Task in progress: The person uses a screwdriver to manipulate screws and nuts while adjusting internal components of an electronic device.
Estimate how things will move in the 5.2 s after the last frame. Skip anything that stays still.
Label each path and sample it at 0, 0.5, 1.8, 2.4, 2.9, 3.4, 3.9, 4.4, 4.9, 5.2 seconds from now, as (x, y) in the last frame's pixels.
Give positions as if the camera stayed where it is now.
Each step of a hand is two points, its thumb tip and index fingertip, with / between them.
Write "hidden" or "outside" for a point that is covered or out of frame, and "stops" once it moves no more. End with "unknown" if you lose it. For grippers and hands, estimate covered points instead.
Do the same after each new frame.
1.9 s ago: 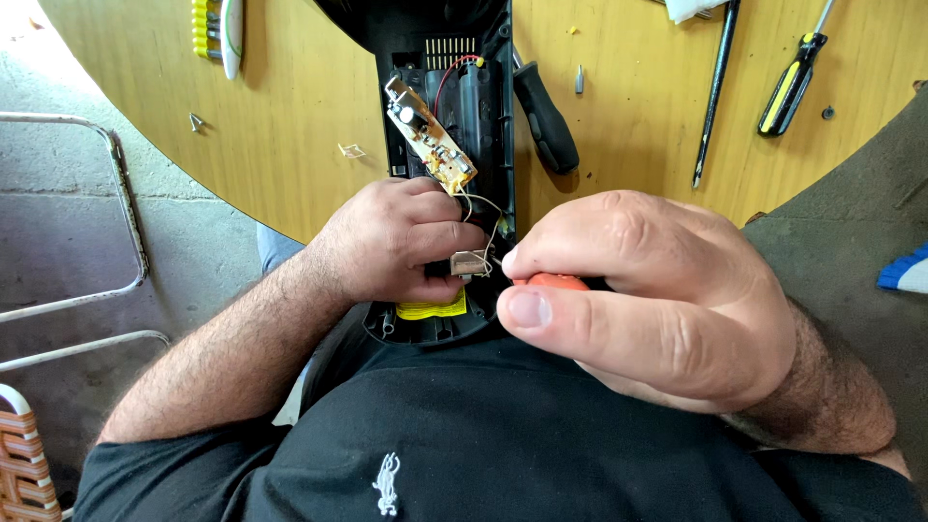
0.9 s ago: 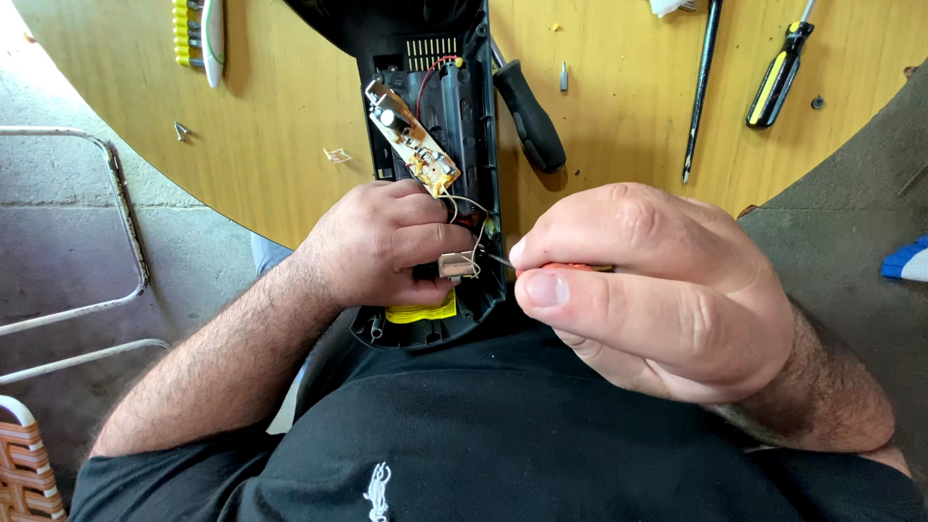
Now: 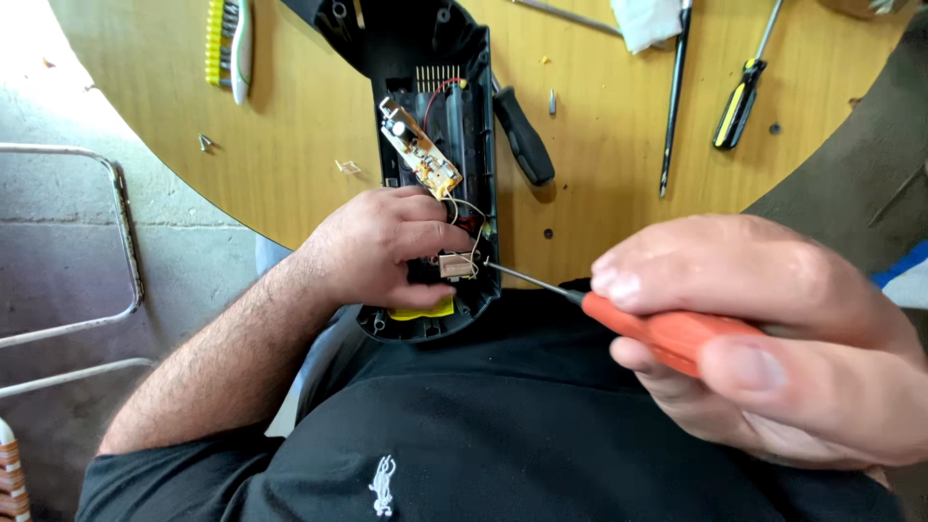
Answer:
red-handled screwdriver: (624, 318) (743, 377) (769, 398) (759, 374) (755, 373) (757, 381) (725, 386) (725, 383) (722, 379) (718, 366)
small silver screw: (486, 262) (483, 322) (482, 302) (484, 311) (483, 305) (485, 305) hidden hidden hidden (481, 296)
left hand: (454, 282)/(467, 247) (482, 300)/(502, 240) (486, 286)/(493, 272) (490, 298)/(495, 283) (487, 293)/(492, 277) (490, 293)/(492, 281) (486, 289)/(486, 281) (485, 285)/(484, 279) (481, 284)/(485, 276) (479, 291)/(484, 272)
right hand: (627, 355)/(663, 335) (798, 426)/(859, 394) (816, 420)/outside (778, 428)/outside (763, 386)/outside (764, 395)/outside (730, 392)/outside (722, 395)/outside (727, 394)/outside (715, 383)/(772, 337)

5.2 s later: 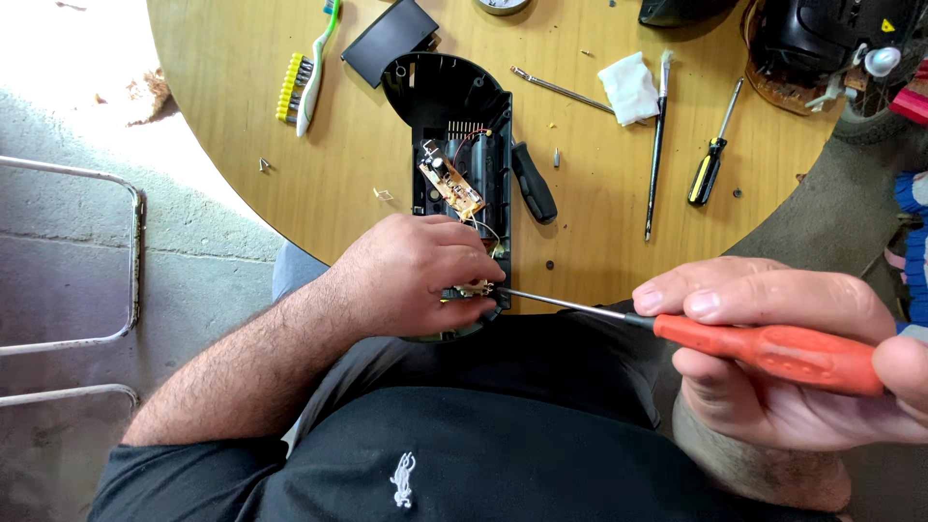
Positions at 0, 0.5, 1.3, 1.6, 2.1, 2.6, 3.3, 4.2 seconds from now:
red-handled screwdriver: (684, 332) (668, 327) (617, 319) (634, 322) (651, 324) (653, 330) (641, 330) (623, 323)
open black device casing with electronics: (461, 197) (458, 195) (454, 202) (453, 202) (448, 202) stops
small silver screw: (496, 287) (500, 284) (495, 261) (501, 261) (504, 264) (507, 265) (516, 260) (506, 259)
left hand: (490, 294)/(495, 279) (461, 296)/(467, 277) (471, 293)/(458, 272) (469, 294)/(453, 275) (469, 303)/(447, 266) (474, 305)/(479, 266) (470, 297)/(469, 261) (472, 297)/(476, 269)
right hand: (683, 347)/(721, 305) (678, 349)/(698, 318) (613, 346)/(627, 297) (627, 347)/(640, 295) (660, 346)/(671, 310) (670, 347)/(670, 314) (639, 364)/(662, 305) (629, 359)/(650, 307)

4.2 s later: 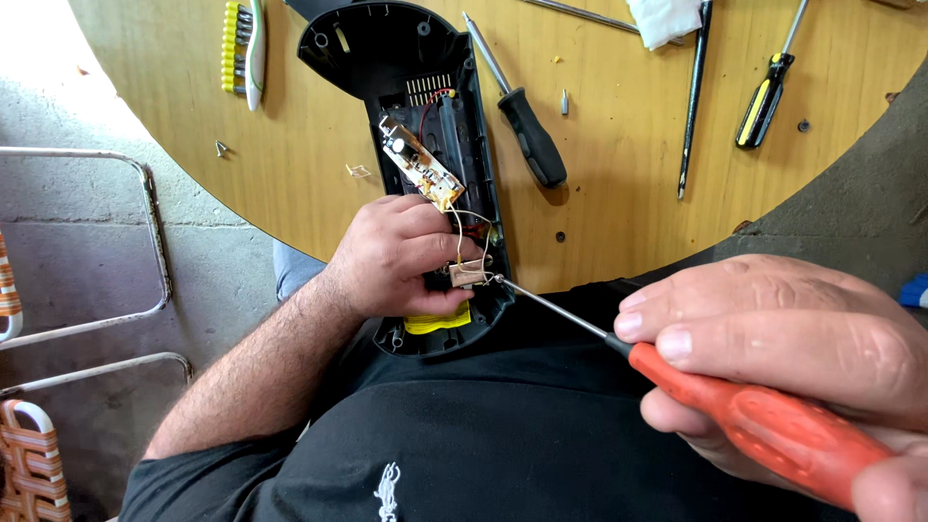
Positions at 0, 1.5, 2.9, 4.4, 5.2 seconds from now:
red-handled screwdriver: (652, 365) (556, 321) (538, 291) (557, 301) (563, 328)
right hand: (660, 408)/(690, 352) (581, 361)/(579, 349) (522, 306)/(545, 301) (550, 317)/(583, 323) (570, 349)/(577, 353)

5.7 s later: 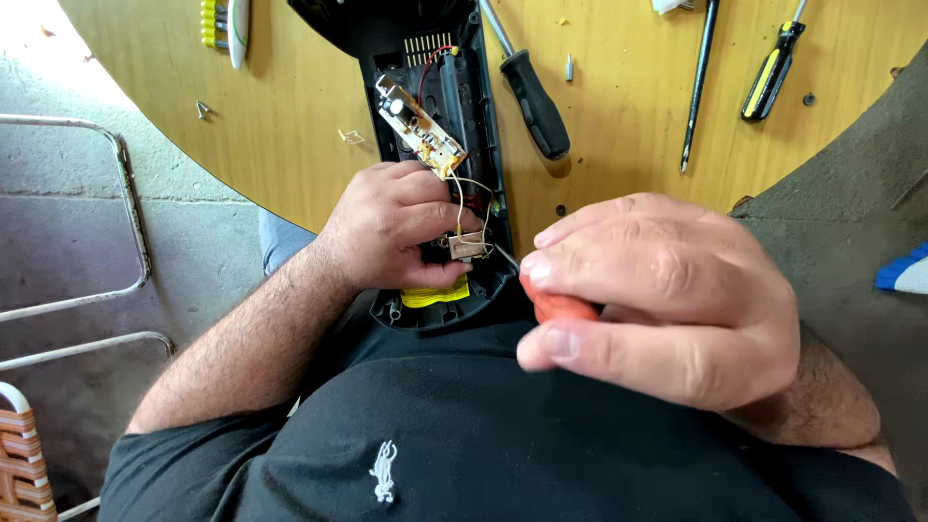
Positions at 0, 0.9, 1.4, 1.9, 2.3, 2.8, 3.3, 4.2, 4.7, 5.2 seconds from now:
red-handled screwdriver: (551, 300) (528, 315) (551, 282) (540, 282) (545, 275) (555, 303) (556, 287) (559, 285) (553, 327) (556, 303)
left hand: (474, 258)/(477, 228) (472, 256)/(475, 225) (474, 261)/(479, 224) (474, 264)/(456, 214) (477, 260)/(462, 226) (476, 265)/(459, 223) (483, 267)/(467, 239) stops
right hand: (539, 331)/(541, 322) (544, 327)/(535, 320) (517, 346)/(573, 300) (591, 361)/(625, 313) (581, 357)/(623, 325) (565, 336)/(586, 309) (516, 329)/(563, 299) (554, 325)/(605, 299) (535, 356)/(573, 341) (532, 331)/(576, 327)

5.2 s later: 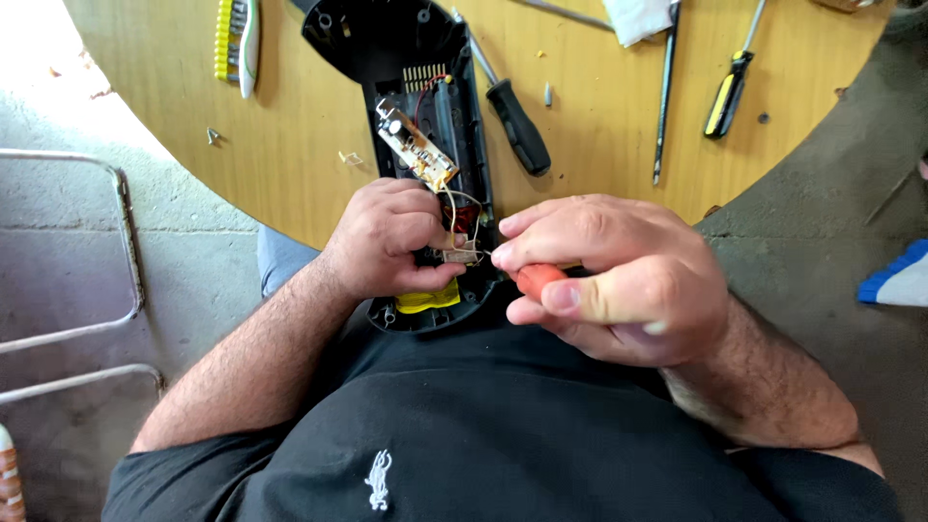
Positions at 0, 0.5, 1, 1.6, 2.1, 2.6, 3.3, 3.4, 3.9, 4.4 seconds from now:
red-handled screwdriver: (534, 278) (843, 231) (796, 119) (716, 109) (705, 110) stops
yellow and black screwdriver: (729, 91) (729, 91) (729, 91) (729, 91) (750, 93) (900, 225) (544, 262) (534, 246) (525, 244) (522, 251)
open black device casing with electronics: (428, 160) (432, 167) (432, 178) (435, 177) (433, 177) (432, 163) stops
right hand: (516, 316)/(552, 302) outside (775, 179)/(802, 190) (673, 165)/(686, 143) (729, 132)/(742, 104) outside/(918, 209) (535, 286)/(537, 236) (522, 271)/(523, 223) (517, 265)/(508, 217) (507, 266)/(501, 216)

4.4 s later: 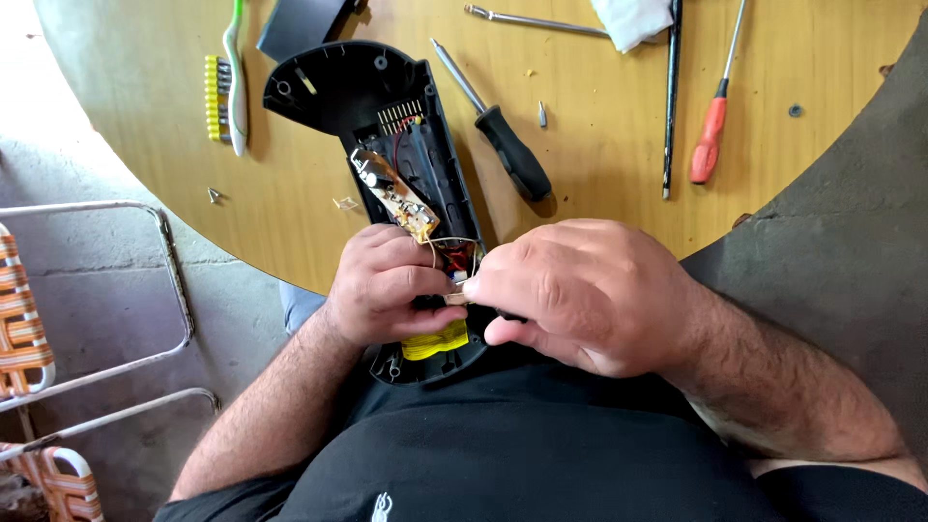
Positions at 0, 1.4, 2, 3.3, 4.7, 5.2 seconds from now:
yellow and black screwdriver: (505, 312) hidden hidden (475, 279) (477, 295) (483, 295)
right hand: (488, 331)/(475, 283) (463, 315)/(432, 281) (467, 328)/(445, 275) (471, 318)/(437, 295) (488, 326)/(460, 306) (484, 327)/(472, 302)

